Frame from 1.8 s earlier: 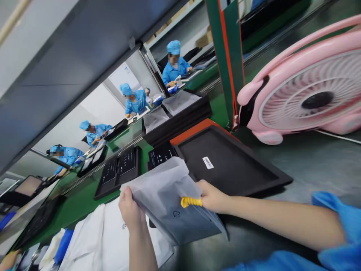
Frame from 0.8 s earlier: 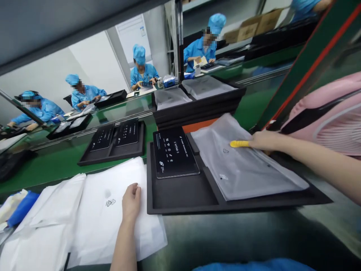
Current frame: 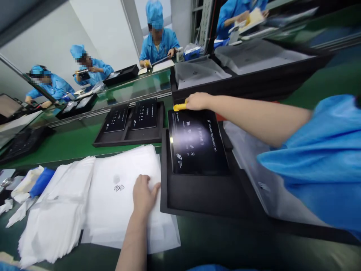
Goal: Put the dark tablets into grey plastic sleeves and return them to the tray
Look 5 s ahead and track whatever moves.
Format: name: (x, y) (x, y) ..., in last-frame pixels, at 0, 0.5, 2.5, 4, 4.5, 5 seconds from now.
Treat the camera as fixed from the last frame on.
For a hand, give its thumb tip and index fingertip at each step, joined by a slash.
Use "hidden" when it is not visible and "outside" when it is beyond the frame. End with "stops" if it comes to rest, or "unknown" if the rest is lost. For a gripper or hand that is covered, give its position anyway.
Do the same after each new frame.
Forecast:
dark tablet: (197, 142) (270, 151) hidden hidden hidden outside
grey plastic sleeve: (124, 192) (119, 196) hidden outside outside outside
left hand: (153, 182)/(149, 181) (135, 176)/(138, 181) unknown
right hand: (180, 109)/(187, 107) (219, 109)/(225, 96) unknown

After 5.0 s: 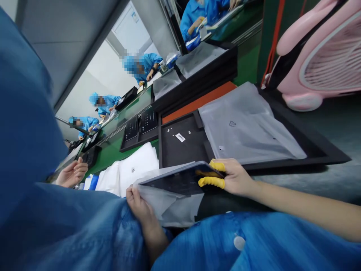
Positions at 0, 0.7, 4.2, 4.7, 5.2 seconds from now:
dark tablet: (180, 179) (183, 144) (163, 79) stops
grey plastic sleeve: (166, 199) (154, 148) (163, 79) stops
black two-slot tray: (206, 143) (206, 143) hidden (178, 74) (178, 74)
grey plastic sleeve: hidden (172, 193) (172, 193) (170, 216) (155, 193)
left hand: (135, 187)/(139, 190) (190, 140)/(190, 150) (134, 145)/(130, 141) (148, 207)/(150, 213) unknown
right hand: (201, 183)/(205, 182) (195, 138)/(198, 139) unknown

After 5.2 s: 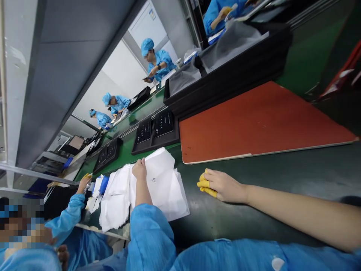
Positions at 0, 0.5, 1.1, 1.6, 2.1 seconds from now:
grey plastic sleeve: (169, 206) (158, 187) (157, 185) (161, 181) (161, 181)
right hand: (201, 188)/(198, 188) (197, 187)/(197, 190) (157, 191)/(154, 179) (192, 194)/(195, 190) (190, 186)/(193, 183)

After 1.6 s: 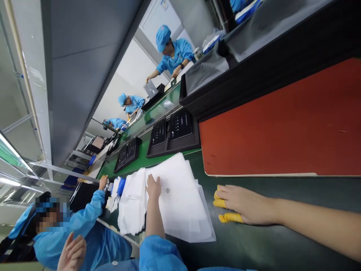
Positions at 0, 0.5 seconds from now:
right hand: (220, 221)/(224, 214) (217, 210)/(220, 204)

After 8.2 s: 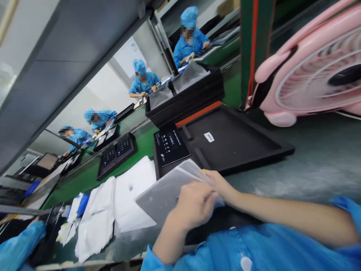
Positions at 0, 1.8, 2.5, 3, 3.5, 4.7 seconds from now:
dark tablet: (180, 194) (188, 159) (184, 142) (189, 131) (217, 129) (226, 138)
grey plastic sleeve: (172, 194) (188, 159) (184, 142) (189, 131) (217, 129) (226, 138)
left hand: (207, 190)/(211, 196) (177, 153)/(174, 154) (168, 143)/(166, 143) (171, 131)/(171, 130) (202, 120)/(197, 122) (151, 166)/(149, 163)
right hand: (194, 182)/(196, 181) (203, 88)/(212, 91) (212, 127)/(212, 125) (227, 122)/(230, 119) (238, 95)/(234, 99) (187, 116)/(186, 113)

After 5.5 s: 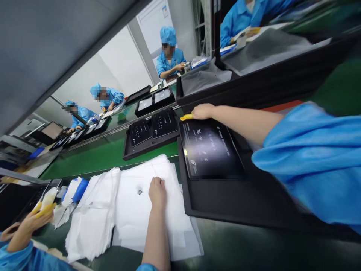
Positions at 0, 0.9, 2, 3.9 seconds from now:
dark tablet: (210, 147) hidden hidden outside
grey plastic sleeve: (147, 207) (155, 220) outside hidden
left hand: (162, 183)/(163, 185) (148, 179)/(153, 185) (195, 228)/(193, 242) unknown
right hand: (187, 120)/(193, 119) outside unknown

